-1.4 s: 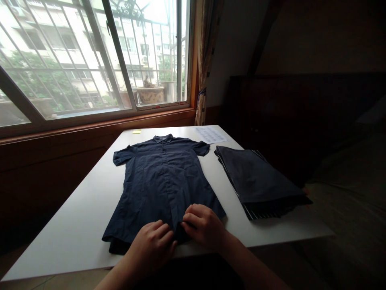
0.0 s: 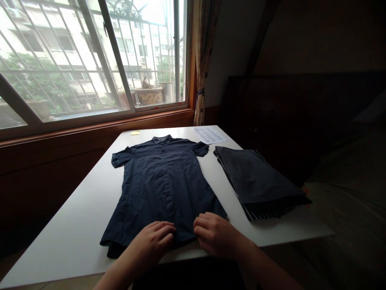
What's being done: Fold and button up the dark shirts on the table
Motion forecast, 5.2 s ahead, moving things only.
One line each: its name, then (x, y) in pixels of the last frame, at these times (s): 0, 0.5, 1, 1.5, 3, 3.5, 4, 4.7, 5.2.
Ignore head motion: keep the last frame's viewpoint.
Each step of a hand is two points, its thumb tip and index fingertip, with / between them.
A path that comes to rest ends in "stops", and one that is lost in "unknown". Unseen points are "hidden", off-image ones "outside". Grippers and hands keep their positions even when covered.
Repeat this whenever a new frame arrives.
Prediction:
navy short-sleeved button-up shirt: (163, 182) (164, 183) (164, 183) (164, 183) (163, 189) (160, 198) stops
left hand: (171, 239)/(175, 243) (177, 211)/(181, 204) (153, 212)/(157, 196) (119, 226)/(117, 210) (100, 238)/(101, 229) unknown
right hand: (200, 236)/(199, 239) (194, 195)/(188, 190) (196, 195)/(195, 182) (213, 200)/(211, 190) (220, 220)/(219, 222) (241, 271)/(230, 268) (211, 205)/(204, 201) (172, 182)/(174, 172) (189, 180)/(188, 172)

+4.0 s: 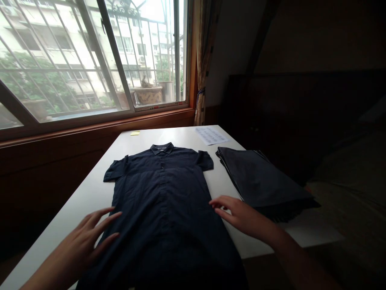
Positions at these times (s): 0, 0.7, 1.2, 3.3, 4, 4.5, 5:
navy short-sleeved button-up shirt: (162, 205) (161, 202) (161, 202) (159, 196) stops
left hand: (123, 229)/(126, 210) (148, 185)/(146, 175) (139, 189)/(137, 180) (197, 172)/(197, 165) (180, 162)/(178, 154) (182, 165)/(176, 156) (173, 166)/(175, 156)
right hand: (216, 211)/(208, 206) (173, 185)/(175, 174) (191, 183)/(190, 174) (205, 151)/(203, 144) (188, 176)/(180, 169) (198, 173)/(197, 167) (203, 174)/(197, 169)

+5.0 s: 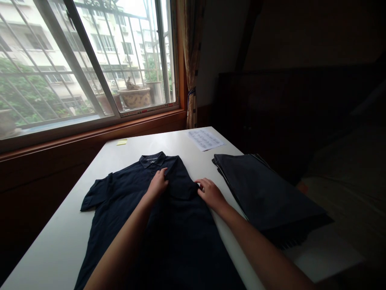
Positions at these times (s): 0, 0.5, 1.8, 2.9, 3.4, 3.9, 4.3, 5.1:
left hand: (166, 182)/(167, 169) (185, 175)/(186, 167) (178, 174)/(177, 165) (90, 195)/(85, 198) unknown
right hand: (201, 189)/(194, 184) (195, 195)/(187, 186) (188, 208)/(182, 192) unknown

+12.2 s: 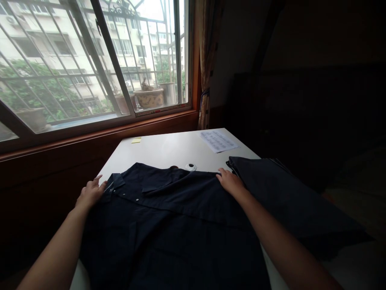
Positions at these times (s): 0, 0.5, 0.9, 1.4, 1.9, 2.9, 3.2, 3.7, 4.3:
navy short-sleeved button-up shirt: (171, 220) (168, 219) (162, 224) (157, 225) (157, 222) (159, 221) (159, 221) (160, 223) (158, 227)
left hand: (107, 181)/(102, 177) (89, 197)/(85, 202) (64, 212)/(60, 216) (144, 182)/(145, 174) (143, 175)/(141, 169) (138, 171)/(137, 172) (146, 175)/(146, 168) (137, 182)/(138, 174) (215, 250)/(214, 222)
right hand: (219, 176)/(220, 172) (221, 173)/(219, 170) (213, 166)/(209, 162) (164, 185)/(166, 174) (186, 178)/(188, 169) (178, 183)/(178, 174) (167, 188)/(170, 176) (203, 184)/(205, 172) (209, 185)/(209, 174)

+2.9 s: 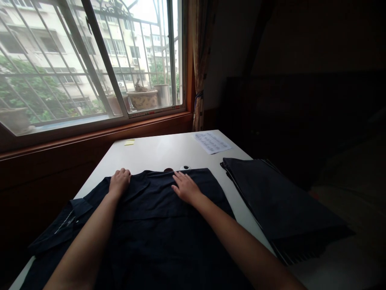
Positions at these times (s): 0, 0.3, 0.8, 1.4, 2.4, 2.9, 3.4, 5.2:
navy short-sleeved button-up shirt: (153, 226) (153, 226) (155, 228) (152, 233) (156, 236) (155, 244) (155, 244) (155, 264)
left hand: (131, 175)/(130, 175) (139, 179)/(139, 171) (130, 186)/(131, 178) (211, 254)/(209, 225) (123, 213)/(127, 198) (105, 236)/(113, 221) outside unknown
right hand: (173, 186)/(173, 176) (161, 191)/(165, 179) (198, 186)/(199, 174) (204, 187)/(204, 176) (208, 189)/(207, 178) (199, 241)/(188, 229) outside outside

